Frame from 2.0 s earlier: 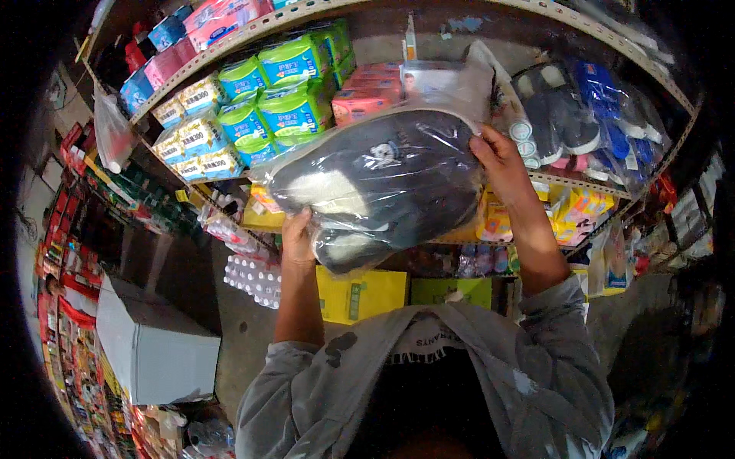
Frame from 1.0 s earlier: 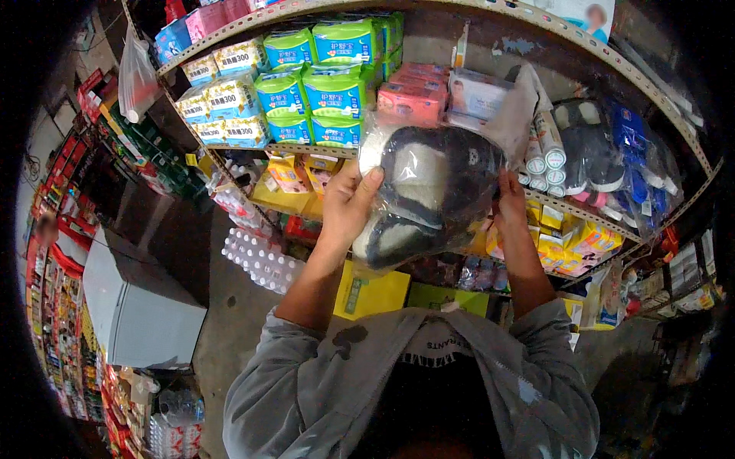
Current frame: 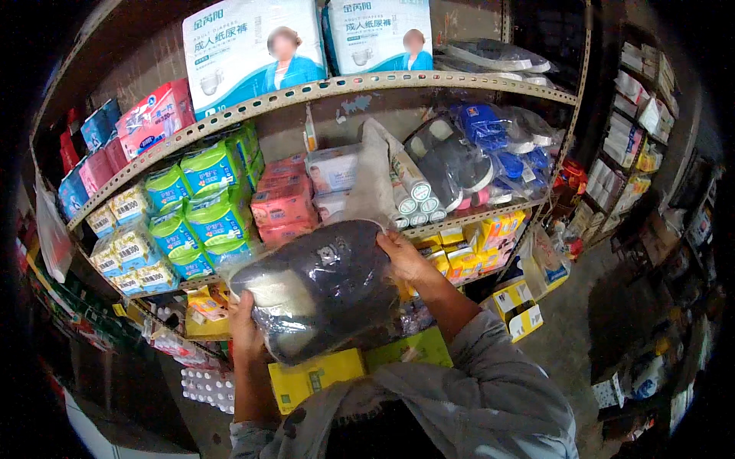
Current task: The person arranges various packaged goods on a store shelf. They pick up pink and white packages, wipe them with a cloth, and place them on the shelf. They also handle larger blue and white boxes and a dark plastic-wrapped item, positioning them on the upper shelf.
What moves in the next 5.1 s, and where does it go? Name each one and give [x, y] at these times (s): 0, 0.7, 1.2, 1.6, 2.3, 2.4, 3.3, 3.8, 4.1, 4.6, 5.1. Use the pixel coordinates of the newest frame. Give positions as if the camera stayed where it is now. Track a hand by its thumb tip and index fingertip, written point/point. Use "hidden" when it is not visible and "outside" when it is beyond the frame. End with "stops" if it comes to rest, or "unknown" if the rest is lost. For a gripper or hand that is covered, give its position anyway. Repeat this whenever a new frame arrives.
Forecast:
dark slippers in clear plastic bag: [316, 289] [360, 247] [523, 45] [496, 24] [477, 31] [477, 29] [485, 33] stops
light gray cloth: [370, 178] [370, 178] [370, 178] [370, 178] [370, 178] [370, 178] [370, 178] [369, 192] [368, 190] [386, 198] [381, 205]
left hand: [247, 293]/[249, 279] [249, 221]/[269, 205] [359, 99]/[357, 79] [368, 62]/[361, 57] [363, 63]/[354, 58] [361, 63]/[352, 58] [364, 55]/[348, 52] [370, 53]/[348, 53] [373, 56]/[355, 56] [378, 60]/[358, 63] [379, 60]/[357, 63]
right hand: [378, 237]/[365, 236] [459, 229]/[446, 225] [592, 70]/[572, 64] [549, 24]/[535, 31] [498, 35]/[509, 25] [499, 34]/[513, 26] [465, 147]/[458, 131] [375, 190]/[360, 162] [374, 175]/[370, 161] [394, 173]/[388, 142] [395, 176]/[391, 150]

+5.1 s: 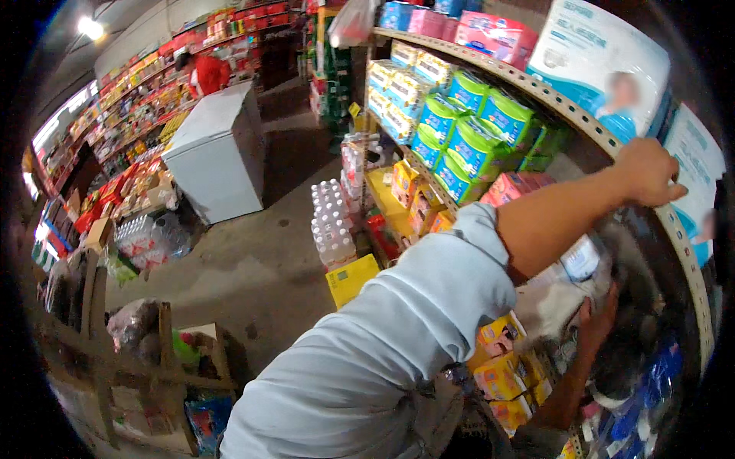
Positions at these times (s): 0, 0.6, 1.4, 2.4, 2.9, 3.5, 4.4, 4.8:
light gray cloth: [557, 298] [603, 344] [668, 173] [687, 219] hidden [708, 251] hidden hidden
left hand: [676, 195]/[663, 178] [675, 194]/[664, 180] [672, 208]/[659, 195] [674, 210]/[660, 197] [673, 215]/[659, 198] [675, 225]/[665, 209] [668, 208]/[654, 192] [688, 128]/[667, 105]
right hand: [590, 299]/[612, 280] [619, 364]/[651, 334] [674, 198]/[659, 174] [684, 252]/[672, 232] unknown

